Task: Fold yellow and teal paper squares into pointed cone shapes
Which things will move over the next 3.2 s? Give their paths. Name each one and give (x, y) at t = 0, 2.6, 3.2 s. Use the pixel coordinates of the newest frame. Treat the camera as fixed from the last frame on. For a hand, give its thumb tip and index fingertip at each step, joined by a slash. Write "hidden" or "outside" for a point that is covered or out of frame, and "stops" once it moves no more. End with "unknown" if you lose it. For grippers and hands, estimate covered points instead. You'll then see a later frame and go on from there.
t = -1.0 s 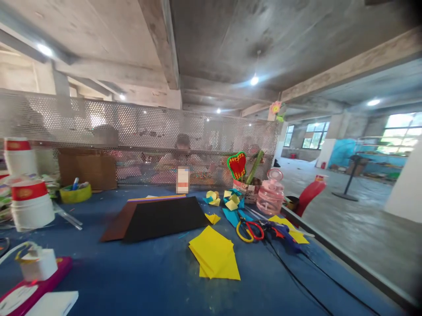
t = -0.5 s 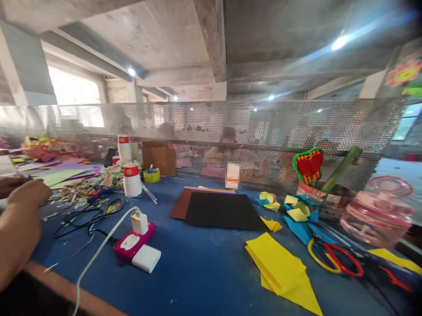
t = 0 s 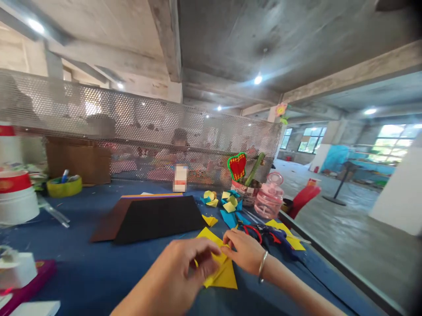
yellow paper square: (210, 248) (195, 259) (187, 272)
left hand: (211, 266)/(216, 260) (173, 292)/(184, 256) (164, 264)/(183, 261)
right hand: (223, 246)/(225, 245) (209, 240)/(214, 250) (200, 261)/(192, 251)

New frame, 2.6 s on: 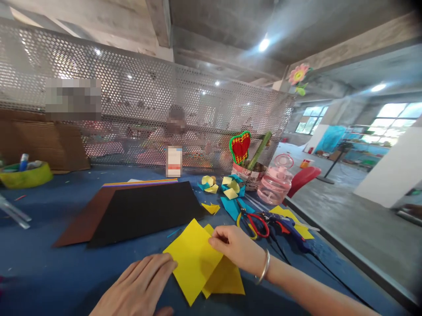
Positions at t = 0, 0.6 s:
yellow paper square: (193, 259) (183, 282)
left hand: (165, 309)/(178, 263) (150, 282)/(176, 277)
right hand: (210, 239)/(216, 250) (199, 272)/(188, 260)

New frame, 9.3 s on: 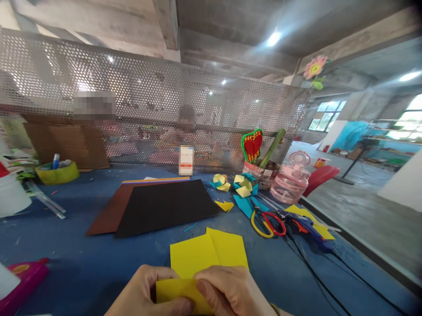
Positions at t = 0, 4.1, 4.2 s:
yellow paper square: (183, 294) (197, 279) (198, 277)
left hand: (194, 302)/(180, 312) (189, 297)/(189, 302) (188, 295)/(187, 299)
right hand: (198, 281)/(195, 302) (214, 279)/(222, 289) (214, 279)/(222, 289)

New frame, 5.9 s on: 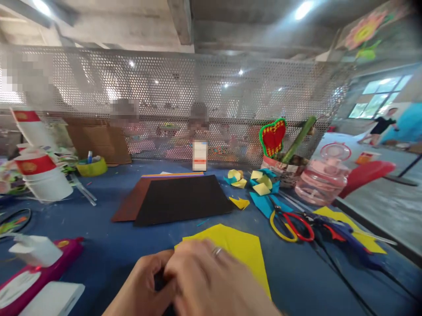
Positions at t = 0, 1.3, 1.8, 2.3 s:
yellow paper square: hidden (203, 278) (209, 281) (211, 286)
right hand: (180, 284)/(174, 272) (217, 272)/(211, 273) (210, 283)/(215, 293) (229, 279)/(229, 294)

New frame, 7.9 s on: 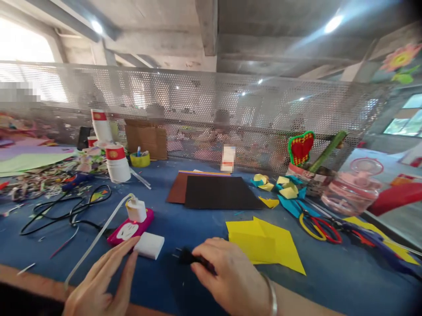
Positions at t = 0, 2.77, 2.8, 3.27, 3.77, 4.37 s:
black power plug with cord: (187, 256) (151, 229) (148, 230) (135, 225) (128, 227) hidden
right hand: (195, 264)/(191, 266) (156, 228)/(159, 227) (152, 227)/(155, 226) (137, 223)/(145, 222) (126, 223)/(139, 221) (123, 219)/(133, 209)

